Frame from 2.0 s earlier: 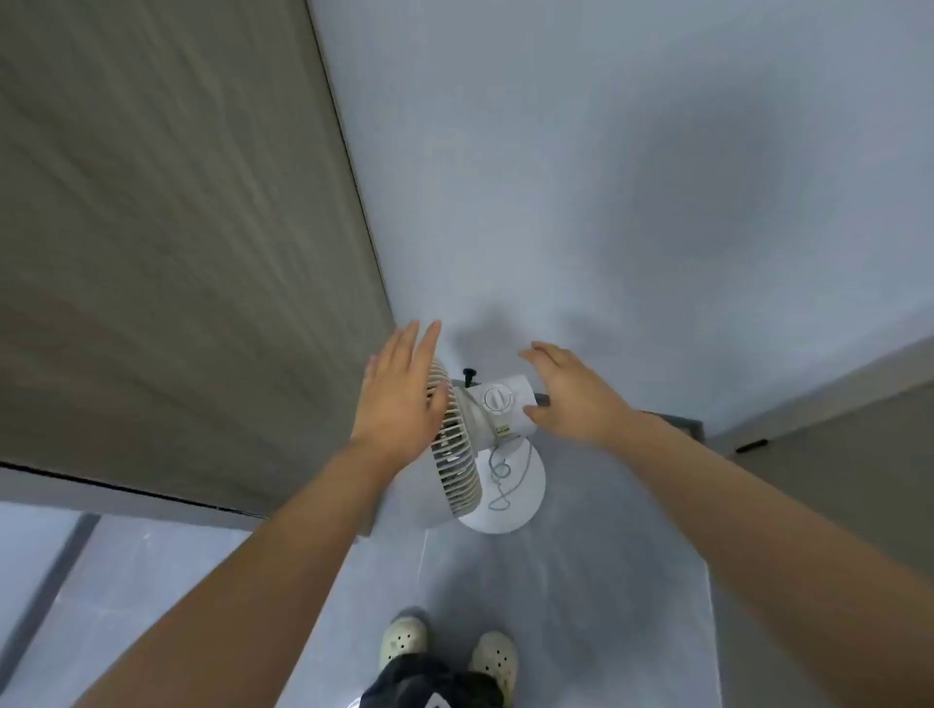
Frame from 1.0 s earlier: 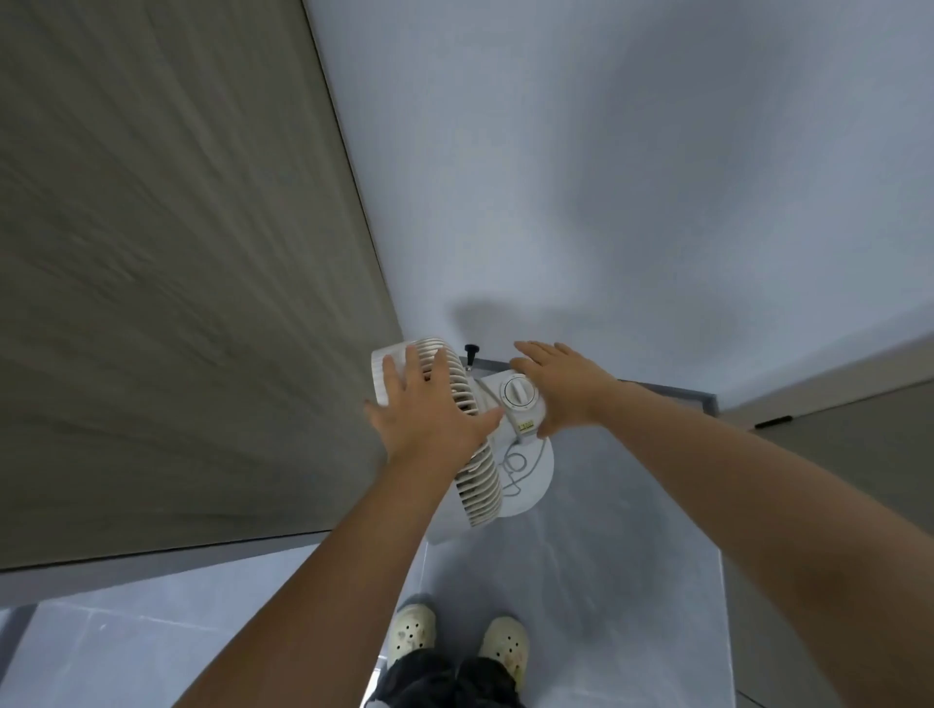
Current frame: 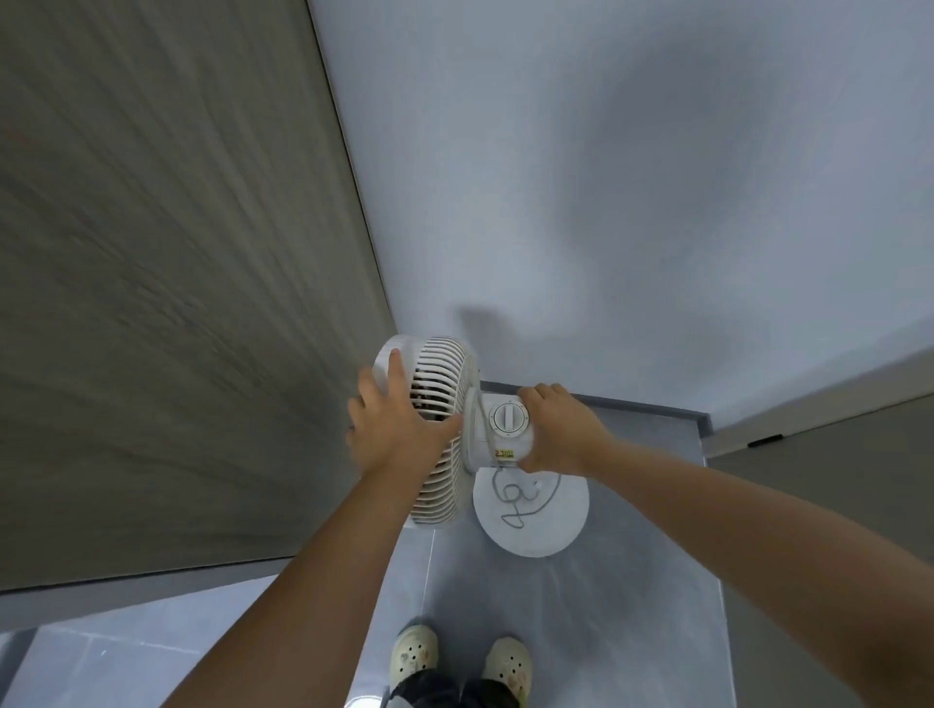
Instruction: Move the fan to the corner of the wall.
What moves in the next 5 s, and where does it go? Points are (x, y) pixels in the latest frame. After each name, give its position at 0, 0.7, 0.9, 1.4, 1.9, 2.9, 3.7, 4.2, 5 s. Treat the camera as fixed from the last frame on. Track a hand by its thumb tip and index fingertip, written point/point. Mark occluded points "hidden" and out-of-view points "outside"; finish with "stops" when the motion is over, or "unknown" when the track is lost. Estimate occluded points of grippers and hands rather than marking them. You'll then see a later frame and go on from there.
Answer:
white pedestal fan: (470, 435) (485, 398) (480, 408) (497, 526) outside outside hidden hidden hidden
fan power cord: (514, 496) (518, 490) (505, 506) (506, 583) outside outside outside outside outside
left hand: (462, 406)/(390, 346) (415, 397)/(386, 350) (440, 415)/(376, 293) (477, 454)/(362, 328) outside/(253, 598) outside unknown
right hand: (517, 461)/(521, 404) (550, 445)/(573, 358) (548, 445)/(577, 355) (561, 550)/(605, 442) outside/(551, 627) outside outside unknown

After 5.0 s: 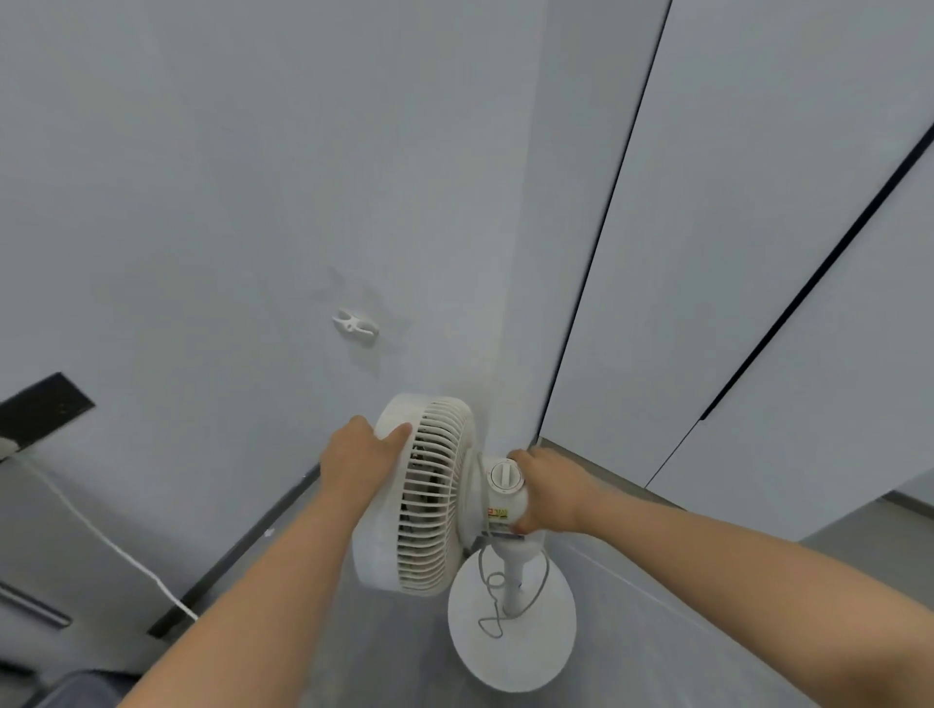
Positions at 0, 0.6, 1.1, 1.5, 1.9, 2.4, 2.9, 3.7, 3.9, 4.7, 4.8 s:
white pedestal fan: (455, 499) (354, 482) (314, 460) (294, 464) (291, 461) (310, 474) (316, 491) (301, 501) (299, 508) stops
fan power cord: (489, 581) (382, 548) (326, 509) (294, 505) (292, 503) (317, 503) (348, 491) (331, 501) stops
left hand: (402, 422)/(373, 442) (287, 405)/(263, 436) (253, 391)/(232, 418) (240, 395)/(232, 423) (233, 394)/(231, 419) (258, 407)/(246, 431) (303, 405)/(313, 392) (323, 399)/(326, 407) (317, 402)/(321, 409) (305, 423)/(314, 432) (313, 420)/(322, 429)
right hand: (511, 531)/(515, 477) (397, 503)/(405, 451) (348, 478)/(359, 435) (317, 485)/(342, 443) (317, 483)/(339, 440) (350, 481)/(353, 440) (372, 471)/(354, 437) (357, 470)/(361, 429) (360, 472)/(360, 439) (349, 423)/(361, 433) (352, 427)/(359, 437)

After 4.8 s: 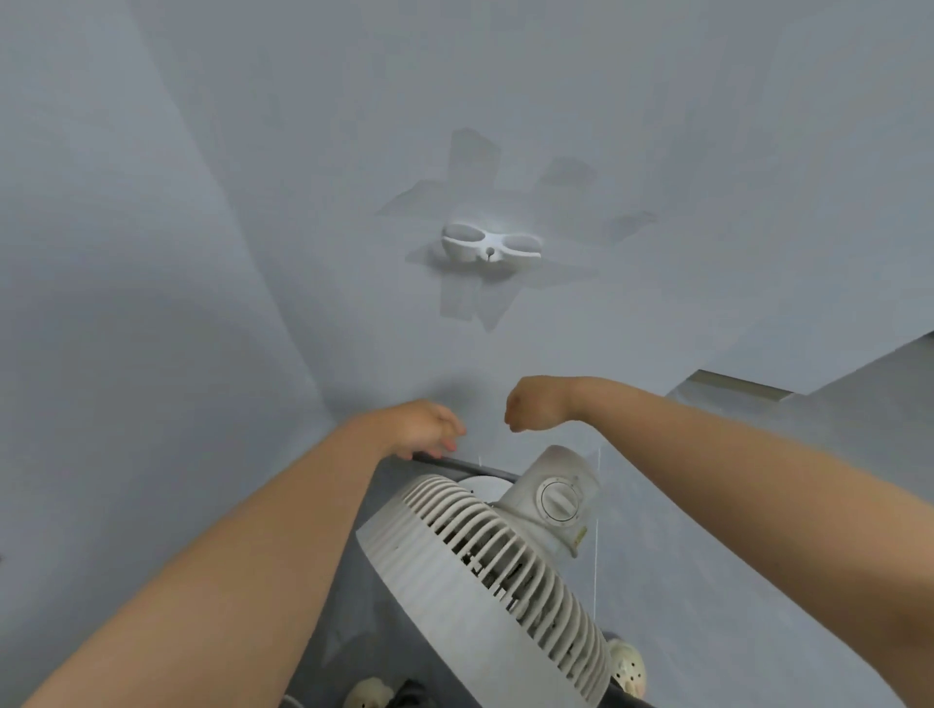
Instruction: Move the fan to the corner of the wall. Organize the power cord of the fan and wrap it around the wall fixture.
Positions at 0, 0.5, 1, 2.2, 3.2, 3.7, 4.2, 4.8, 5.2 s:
fan power cord: (572, 549) (572, 549) (578, 532) (803, 325) (791, 401) (901, 342) outside (878, 449) (764, 453)
left hand: (460, 427)/(465, 434) (527, 459)/(526, 482) (539, 509)/(543, 505) (570, 455)/(562, 484) (658, 400)/(652, 424) (572, 393)/(560, 449) (666, 389)/(683, 409) (729, 525)/(726, 543) (682, 583)/(725, 587)
right hand: (517, 417)/(530, 428) (594, 394)/(585, 398) (574, 555)/(583, 537) (815, 335)/(810, 355) (765, 367)/(759, 415) (863, 347)/(841, 373) (823, 407)/(807, 363) (879, 392)/(852, 421) (872, 420)/(863, 422)

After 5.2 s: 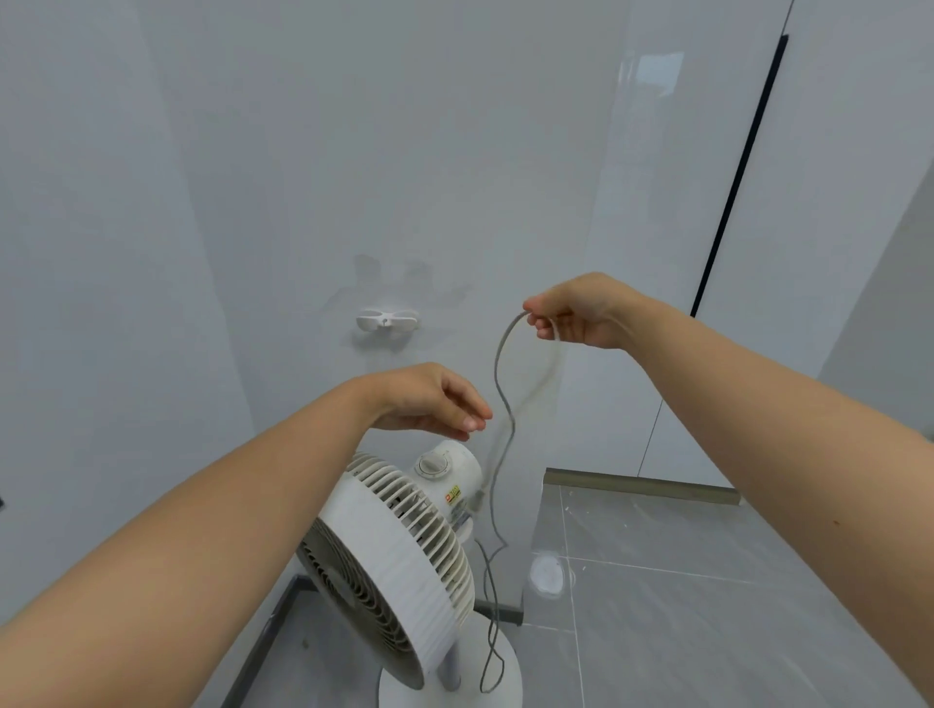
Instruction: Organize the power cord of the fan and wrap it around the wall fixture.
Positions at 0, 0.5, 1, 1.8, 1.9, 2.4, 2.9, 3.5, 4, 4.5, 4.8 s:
fan power cord: (504, 350) (544, 334) (552, 320) (524, 297) (530, 333) (552, 317) (519, 353) (544, 287) (570, 291) (574, 300) (578, 308)
left hand: (471, 431)/(489, 419) (522, 403)/(534, 406) (482, 366)/(485, 390) (483, 373)/(496, 381) (500, 368)/(511, 378) (480, 384)/(489, 402) (497, 328)/(502, 344) (493, 380)/(500, 386) (514, 363)/(517, 371) (504, 375)/(498, 386) (504, 392)/(486, 366)
right hand: (530, 310)/(525, 310) (584, 302)/(563, 304) (635, 287)/(615, 332) (556, 314)/(565, 332) (538, 304)/(548, 337) (612, 301)/(602, 333) (530, 339)/(526, 364) (582, 297)/(577, 319) (585, 327)/(590, 263) (589, 309)/(569, 322) (607, 314)/(593, 324)

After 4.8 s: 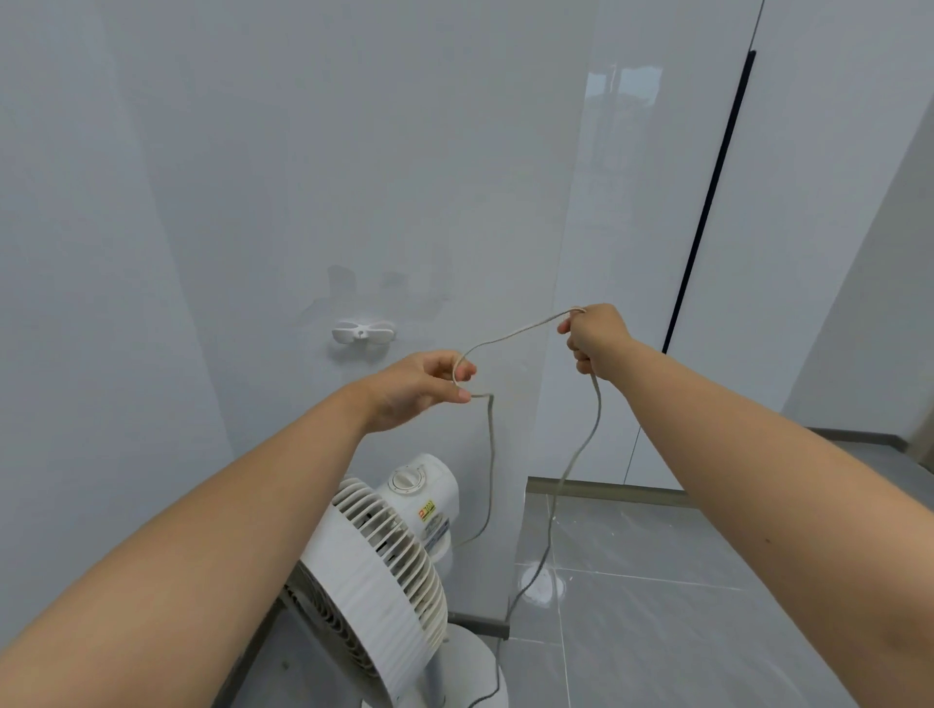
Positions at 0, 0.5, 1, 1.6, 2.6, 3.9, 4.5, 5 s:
white pedestal fan: (387, 562) (387, 562) (387, 562) (383, 566) (375, 509) (280, 485) (301, 492) (284, 518)
fan power cord: (547, 320) (521, 299) (481, 384) (488, 485) (451, 500) (357, 492) (399, 477) (415, 376)
left hand: (472, 406)/(454, 380) (421, 314)/(440, 303) (448, 368)/(441, 363) (318, 561)/(401, 492) (268, 446)/(353, 426) (227, 397)/(226, 405) (224, 394)/(202, 398) (321, 404)/(346, 397)
right hand: (579, 325)/(564, 336) (543, 316)/(554, 320) (462, 384)/(467, 400) (460, 444)/(457, 466) (410, 479)/(430, 476) (325, 462)/(335, 455) (362, 452)/(362, 451) (408, 375)/(400, 371)

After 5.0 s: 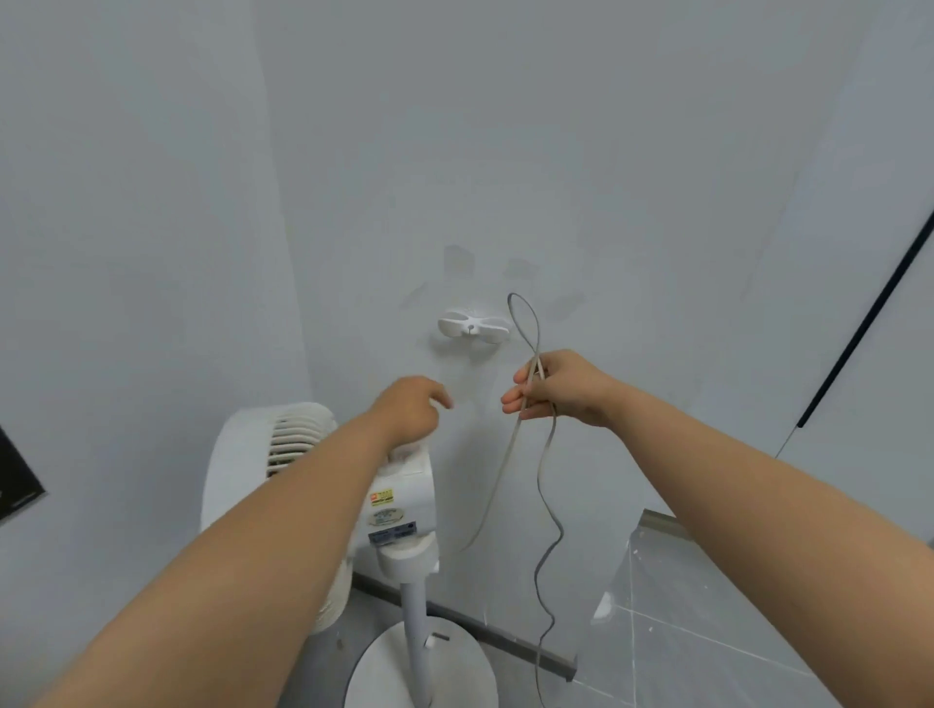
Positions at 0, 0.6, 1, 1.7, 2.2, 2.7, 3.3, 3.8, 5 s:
fan power cord: (537, 394) (572, 316) (520, 314) (509, 316) (518, 317) (531, 352) (544, 358) (533, 360) (488, 392)
left hand: (420, 408)/(447, 401) (480, 369)/(478, 382) (457, 334)/(451, 348) (437, 334)/(428, 345) (454, 338)/(437, 346) (444, 354)/(439, 374) (520, 436)/(536, 425) (509, 433)/(509, 439) (434, 375)/(448, 371)
right hand: (527, 390)/(519, 385) (596, 326)/(605, 355) (556, 340)/(541, 347) (557, 329)/(545, 330) (570, 331)/(566, 339) (572, 371)/(568, 378) (557, 380)/(558, 384) (545, 385)/(548, 392) (491, 419)/(501, 440)

